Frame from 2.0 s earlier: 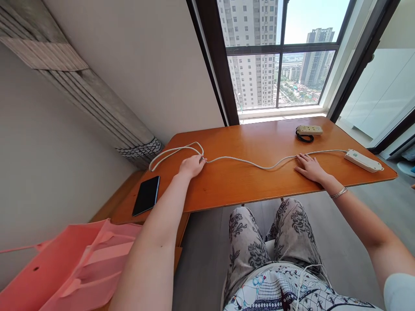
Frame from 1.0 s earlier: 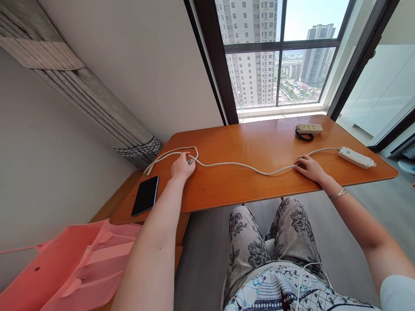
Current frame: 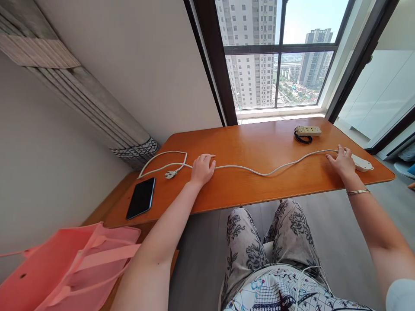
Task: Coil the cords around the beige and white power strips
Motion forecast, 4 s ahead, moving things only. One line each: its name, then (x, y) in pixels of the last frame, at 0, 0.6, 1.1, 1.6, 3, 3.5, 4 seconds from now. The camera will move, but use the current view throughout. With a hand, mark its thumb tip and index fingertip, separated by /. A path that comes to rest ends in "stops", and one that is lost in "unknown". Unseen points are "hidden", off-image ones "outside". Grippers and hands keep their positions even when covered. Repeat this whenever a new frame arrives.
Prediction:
beige power strip with black cord: (308, 130) (308, 130) (308, 133) (291, 141) (271, 144) (301, 136) (331, 146)
left hand: (213, 161)/(215, 157) (242, 170)/(243, 169) (240, 169)/(241, 168) (240, 163)/(241, 162) (243, 155)/(249, 159) (237, 155)/(230, 163) (163, 132)/(168, 147)
right hand: (326, 153)/(337, 146) (317, 146)/(323, 144) (297, 145)/(300, 143) (275, 141)/(274, 146) (273, 152)/(272, 140) (297, 143)/(302, 130) (325, 151)/(331, 138)

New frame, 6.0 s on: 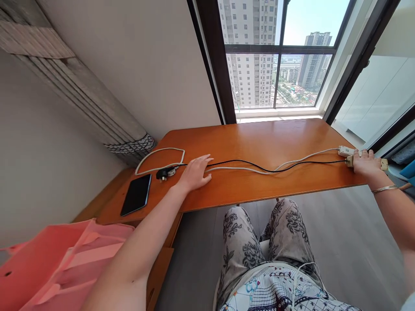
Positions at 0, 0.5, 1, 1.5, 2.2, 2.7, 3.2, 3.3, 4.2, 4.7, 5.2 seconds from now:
white power strip with white cord: (347, 151) (347, 151) (353, 153) (305, 156) (282, 156) (266, 161) (251, 166) (251, 164) (244, 162) (263, 164) (268, 169)
beige power strip with black cord: (366, 162) (367, 163) (364, 163) (309, 165) (291, 167) (266, 177) (254, 184) (256, 181) (251, 177) (260, 169) (273, 198)
left hand: (209, 172)/(212, 159) (216, 169)/(219, 164) (212, 152)/(217, 152) (240, 153)/(238, 154) (281, 157)/(271, 147) (250, 148)/(248, 157) (234, 143)/(232, 156) (227, 137)/(227, 152) (207, 135)/(213, 145) (233, 133)/(236, 144) unknown
right hand: (353, 159)/(351, 151) (270, 176)/(265, 160) (262, 153)/(264, 156) (297, 21)/(283, 59) outside (330, 40)/(316, 65) (302, 131)/(306, 132) (298, 136)/(302, 135) (297, 160)/(296, 157) (276, 171)/(274, 165) (223, 114)/(235, 137)

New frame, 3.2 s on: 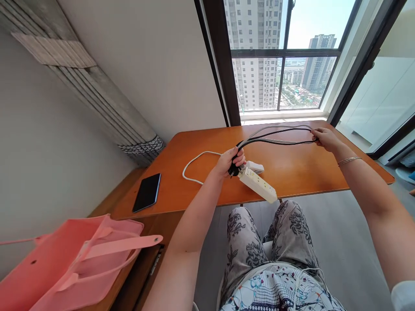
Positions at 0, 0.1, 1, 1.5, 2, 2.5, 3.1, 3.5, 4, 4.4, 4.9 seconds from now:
white power strip with white cord: (255, 167) (255, 166) (249, 163) (265, 165) (270, 170) (275, 175) (270, 174) (272, 174) stops
beige power strip with black cord: (258, 185) (260, 183) (255, 178) (264, 170) (277, 199) (277, 198) (259, 202) (258, 206) (260, 206) stops
left hand: (239, 144)/(237, 157) (233, 139)/(233, 154) (214, 137)/(219, 146) (239, 135)/(241, 146) unknown
right hand: (306, 133)/(310, 134) (302, 138)/(306, 137) (300, 162)/(300, 159) (280, 172)/(278, 166) (230, 118)/(241, 138) (255, 123)/(257, 135) unknown

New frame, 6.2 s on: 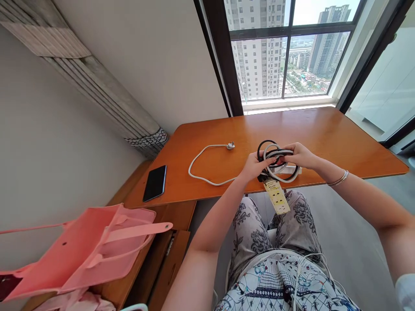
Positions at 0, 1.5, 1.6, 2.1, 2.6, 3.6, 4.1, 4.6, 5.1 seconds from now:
white power strip with white cord: (287, 170) hidden hidden hidden hidden hidden hidden (282, 165) (286, 161)
beige power strip with black cord: (277, 196) (294, 187) (294, 187) (289, 186) (292, 185) (288, 185) (287, 179) (282, 182) (282, 180)
left hand: (279, 159)/(275, 157) (276, 151)/(275, 155) (277, 152)/(274, 155) (276, 152)/(256, 136) (267, 151)/(266, 141) (270, 140)/(274, 134) (269, 143)/(269, 128) (269, 152)/(276, 140) (224, 145)/(217, 144)
right hand: (280, 161)/(275, 159) (275, 150)/(273, 156) (273, 150)/(272, 153) (272, 150)/(272, 154) (270, 153)/(271, 155) (274, 144)/(273, 149) (269, 128)/(269, 135) (260, 120)/(265, 128) (266, 126)/(273, 133)

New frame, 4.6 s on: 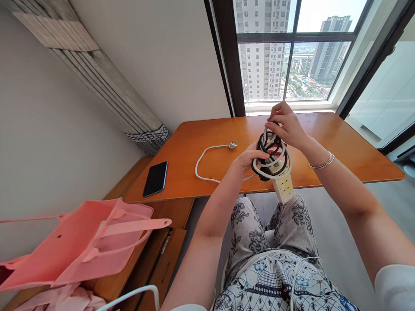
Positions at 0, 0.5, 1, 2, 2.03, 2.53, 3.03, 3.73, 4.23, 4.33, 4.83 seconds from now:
white power strip with white cord: (283, 166) (286, 162) (287, 162) (275, 159) (275, 159) (275, 157) (282, 156) (283, 165) (271, 162) (270, 164) (254, 161)
beige power strip with black cord: (283, 182) (282, 181) (283, 182) (273, 175) (274, 174) (274, 182) (281, 185) (287, 183) (269, 177) (263, 174) (244, 165)
left hand: (271, 152)/(278, 141) (226, 144)/(218, 143) (217, 137)/(213, 143) (249, 165)/(254, 172) (251, 165)/(256, 172) unknown
right hand: (263, 121)/(268, 129) (269, 127)/(275, 134) (266, 130)/(271, 137) (275, 108)/(277, 123) (277, 106)/(279, 122) (288, 103)/(275, 119) (296, 106)/(277, 119) (283, 119)/(283, 137) (276, 115)/(272, 131) (271, 113)/(267, 129) (253, 129)/(254, 134)

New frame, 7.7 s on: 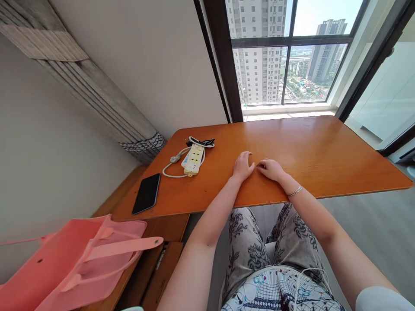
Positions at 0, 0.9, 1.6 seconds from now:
left hand: (252, 161)/(252, 152) (254, 163)/(257, 160) (253, 163)/(256, 163)

